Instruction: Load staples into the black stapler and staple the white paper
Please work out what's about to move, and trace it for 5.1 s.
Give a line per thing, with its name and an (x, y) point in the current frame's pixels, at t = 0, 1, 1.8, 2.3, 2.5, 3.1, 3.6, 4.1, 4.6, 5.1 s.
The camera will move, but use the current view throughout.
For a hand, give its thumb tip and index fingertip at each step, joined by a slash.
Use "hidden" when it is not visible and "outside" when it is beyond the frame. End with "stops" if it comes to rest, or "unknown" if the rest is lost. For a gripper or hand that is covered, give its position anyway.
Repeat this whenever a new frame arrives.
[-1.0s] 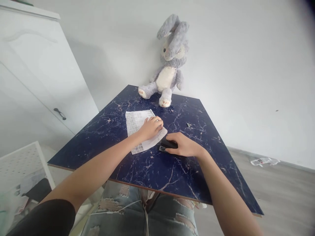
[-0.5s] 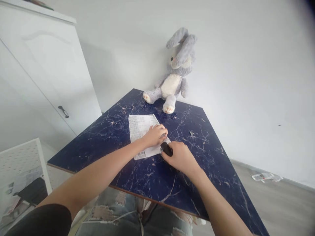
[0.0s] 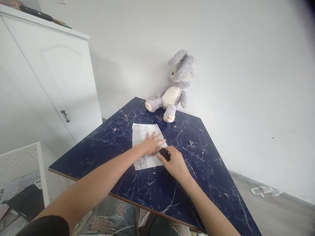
black stapler: (166, 155) hidden (164, 155) (179, 147) (177, 147) (189, 161) (190, 160) (190, 160) (143, 134) (174, 149)
white paper with writing: (148, 146) (148, 144) (148, 144) (157, 153) (164, 166) (166, 163) stops
left hand: (163, 149)/(166, 140) (159, 142)/(162, 136) (154, 136)/(154, 129) (160, 144)/(160, 135) (165, 149)/(166, 140) (152, 135)/(155, 132) (158, 129)/(158, 131) (118, 105)/(120, 120) (122, 105)/(121, 120) (162, 141)/(162, 136)
right hand: (161, 153)/(164, 154) (161, 150)/(160, 147) (156, 157)/(162, 151) (178, 142)/(178, 142) (175, 142)/(176, 142) (186, 155)/(187, 153) (187, 144)/(184, 139) (150, 129)/(148, 128) (140, 142)/(144, 130) (175, 153)/(172, 144)

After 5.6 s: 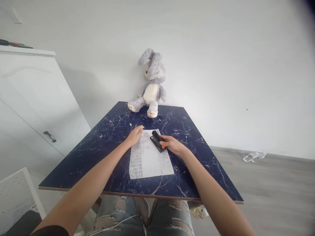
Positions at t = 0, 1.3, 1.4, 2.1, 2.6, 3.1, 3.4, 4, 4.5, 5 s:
black stapler: (158, 141) (152, 135) (157, 136) (158, 141) stops
strip of staples: (130, 125) (130, 125) (130, 125) (130, 125) (132, 124) (134, 124) (135, 123) (142, 132) (146, 135) (147, 135)
left hand: (143, 130)/(145, 128) (147, 130)/(150, 132) (148, 132)/(150, 133) (132, 130)/(134, 128) (133, 129)/(135, 127) (129, 129)/(132, 128) (134, 125)/(137, 122) (148, 133)/(147, 133) (148, 135)/(148, 135) (148, 135)/(149, 136)
right hand: (159, 143)/(155, 138) (160, 140)/(152, 135) (160, 140)/(155, 135) (144, 155)/(138, 157) (165, 132)/(162, 132) (173, 130)/(171, 129) (154, 143)/(154, 135) stops

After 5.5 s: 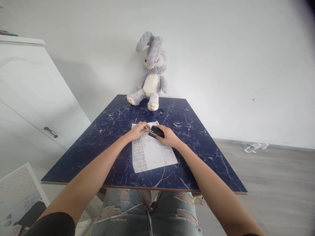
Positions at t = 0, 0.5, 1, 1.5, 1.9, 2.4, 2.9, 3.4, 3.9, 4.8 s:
black stapler: (157, 132) (157, 133) (157, 133) (157, 133) (157, 133) (158, 136) (169, 127) (168, 134) (165, 145) (157, 147)
white paper with writing: (152, 147) (152, 147) (152, 147) (152, 147) (152, 147) (152, 147) (151, 147) (148, 140) (142, 140) (140, 139)
left hand: (149, 129)/(150, 129) (150, 129)/(150, 130) (149, 129)/(151, 129) (149, 130)/(150, 129) (149, 131)/(150, 130) (149, 140)/(152, 132) (153, 136)/(155, 129) (147, 130)/(148, 125) (151, 134)/(156, 130) (153, 135)/(153, 127)
right hand: (158, 137)/(154, 129) (158, 136)/(154, 129) (158, 137)/(154, 129) (158, 137)/(154, 129) (158, 137)/(154, 129) (157, 141)/(153, 134) (167, 129)/(167, 124) (165, 138)/(163, 134) (163, 152)/(163, 146) (151, 148)/(156, 147)

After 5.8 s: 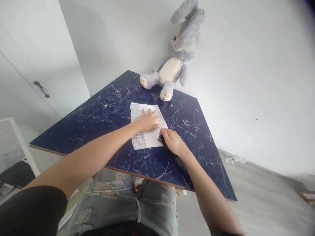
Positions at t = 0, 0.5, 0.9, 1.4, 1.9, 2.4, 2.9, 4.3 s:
black stapler: (166, 142) (168, 144) (170, 145) (181, 140) (188, 159) (169, 151) (166, 159) hidden
white paper with writing: (148, 126) (148, 126) (148, 126) (151, 126) (153, 131) (153, 128) (152, 130) (150, 127)
left hand: (160, 125)/(161, 117) (155, 118)/(156, 110) (151, 114)/(148, 107) (155, 117)/(154, 112) (162, 125)/(165, 121) (164, 132)/(169, 126) (164, 133)/(169, 127) (161, 126)/(166, 123)
right hand: (162, 129)/(160, 137) (159, 131)/(161, 136) (166, 148)/(169, 146) (181, 140)/(182, 142) (189, 158)/(187, 158) (169, 153)/(172, 156) (165, 159)/(167, 160) (154, 138)/(157, 132)

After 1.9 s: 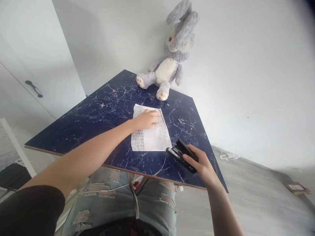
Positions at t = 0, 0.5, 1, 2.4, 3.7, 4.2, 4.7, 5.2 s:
black stapler: (183, 156) (166, 150) (162, 157) hidden (188, 132) (157, 119) (139, 123) (139, 123)
white paper with writing: (150, 130) (151, 127) (147, 129) (140, 128) (148, 128) (113, 127) stops
left hand: (159, 125)/(162, 120) (161, 132)/(166, 125) (161, 132)/(165, 126) (158, 126)/(163, 122) (151, 114)/(156, 113) (137, 107)/(143, 106) (140, 109)/(146, 108) (129, 100)/(132, 98)
right hand: (184, 155)/(183, 156) (166, 151)/(168, 154) (162, 157)/(163, 157) (151, 137)/(154, 131) (186, 130)/(183, 125) (157, 123)/(158, 122) (188, 125)/(184, 125) (161, 114)/(159, 116)

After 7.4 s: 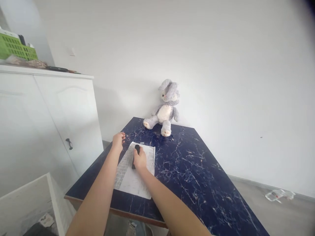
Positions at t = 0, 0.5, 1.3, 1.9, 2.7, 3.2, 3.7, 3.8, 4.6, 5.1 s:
black stapler: (136, 155) (135, 157) (161, 172) (179, 157) (175, 161) (174, 161) (170, 154) (170, 154) (166, 154) (169, 159)
left hand: (125, 135)/(126, 134) (131, 141)/(133, 142) (149, 156)/(153, 156) (162, 158)/(163, 158) (171, 154)/(170, 153) (171, 156)/(171, 154) (167, 151)/(164, 146) (165, 148)/(164, 145) (161, 143)/(162, 146) (155, 138)/(156, 138)
right hand: (135, 149)/(135, 146) (134, 150)/(134, 146) (158, 169)/(156, 157) (182, 149)/(177, 146) (175, 151)/(171, 151) (176, 154)/(172, 157) (177, 154)/(174, 158) (177, 154)/(174, 158) (170, 161)/(170, 150) (171, 155)/(177, 164)

